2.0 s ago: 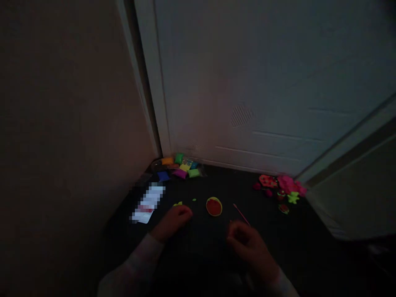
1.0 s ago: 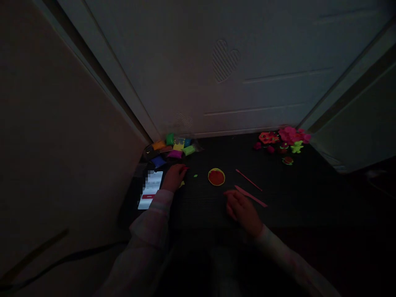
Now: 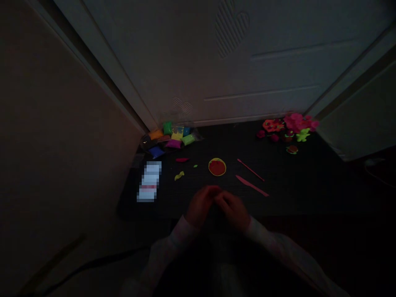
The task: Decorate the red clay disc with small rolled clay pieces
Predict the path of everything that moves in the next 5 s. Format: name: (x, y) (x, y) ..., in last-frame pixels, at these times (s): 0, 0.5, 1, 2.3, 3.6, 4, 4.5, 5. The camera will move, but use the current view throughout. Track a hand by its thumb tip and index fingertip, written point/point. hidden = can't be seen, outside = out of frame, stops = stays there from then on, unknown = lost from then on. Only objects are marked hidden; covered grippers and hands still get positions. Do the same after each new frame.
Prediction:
left hand: (209, 185)/(217, 188) (211, 187)/(216, 188) (210, 187)/(214, 187) (203, 185)/(205, 185) stops
right hand: (215, 199)/(216, 205) (217, 194)/(220, 200) (219, 193)/(219, 198) (230, 204)/(226, 188) (223, 210)/(220, 192) (223, 207)/(221, 191) stops

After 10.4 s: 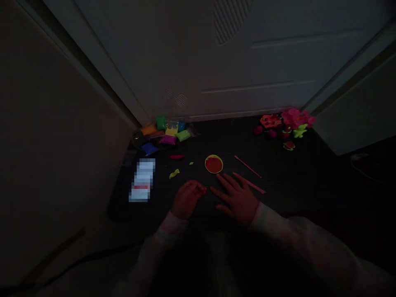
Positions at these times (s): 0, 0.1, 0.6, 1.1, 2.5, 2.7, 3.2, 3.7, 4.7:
left hand: (198, 182)/(199, 186) (198, 183)/(199, 186) (198, 182)/(198, 186) (198, 182)/(198, 185) (198, 181)/(199, 186) (204, 188)/(205, 187) (221, 206)/(225, 192) (219, 204)/(221, 191) (206, 193)/(210, 185)
right hand: (217, 205)/(212, 187) (218, 203)/(213, 185) (221, 193)/(215, 178) (212, 205)/(208, 183) (215, 206)/(209, 185) (215, 205)/(209, 184) (216, 206)/(211, 186) (216, 205)/(211, 187) (220, 203)/(213, 183)

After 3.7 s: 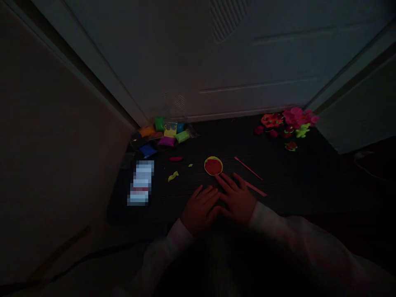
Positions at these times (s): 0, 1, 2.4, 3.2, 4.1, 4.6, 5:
left hand: (218, 208)/(220, 195) (205, 197)/(208, 188) (214, 204)/(215, 189) (214, 205)/(213, 188) (212, 202)/(211, 187) (213, 191)/(214, 188) (213, 194)/(213, 188)
right hand: (215, 209)/(210, 190) (219, 207)/(212, 186) (223, 211)/(216, 191) (223, 211)/(217, 191) (225, 206)/(220, 189) (233, 196)/(229, 185) (233, 196)/(228, 186)

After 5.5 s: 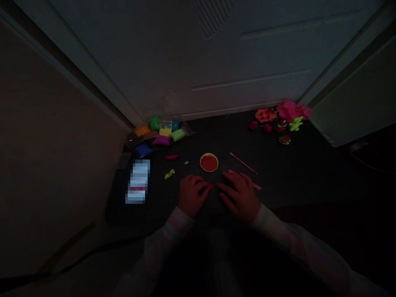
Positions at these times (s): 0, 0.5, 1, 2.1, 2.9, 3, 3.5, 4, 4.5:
right hand: (222, 194)/(217, 185) (212, 189)/(209, 184) (212, 188)/(211, 183) (213, 189)/(213, 188) (215, 187)/(214, 187) (216, 187)/(214, 186) (211, 191)/(211, 190) stops

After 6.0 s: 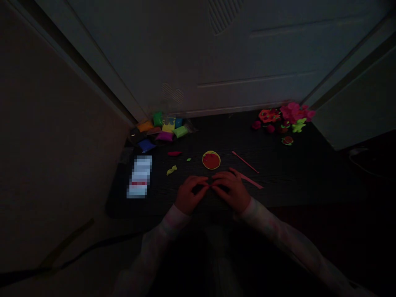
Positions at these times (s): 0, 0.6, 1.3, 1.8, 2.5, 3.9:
small thin red clay strip: (210, 185) (209, 183) (216, 186) stops
left hand: (208, 187)/(209, 181) (206, 186)/(204, 177) (216, 191)/(211, 180) (216, 192)/(212, 179) (216, 194)/(212, 181) (216, 194)/(216, 186)
right hand: (214, 188)/(212, 186) (219, 185)/(215, 179) (219, 189)/(217, 188) (219, 190)/(217, 190) (218, 191)/(217, 190) (221, 186)/(221, 188)

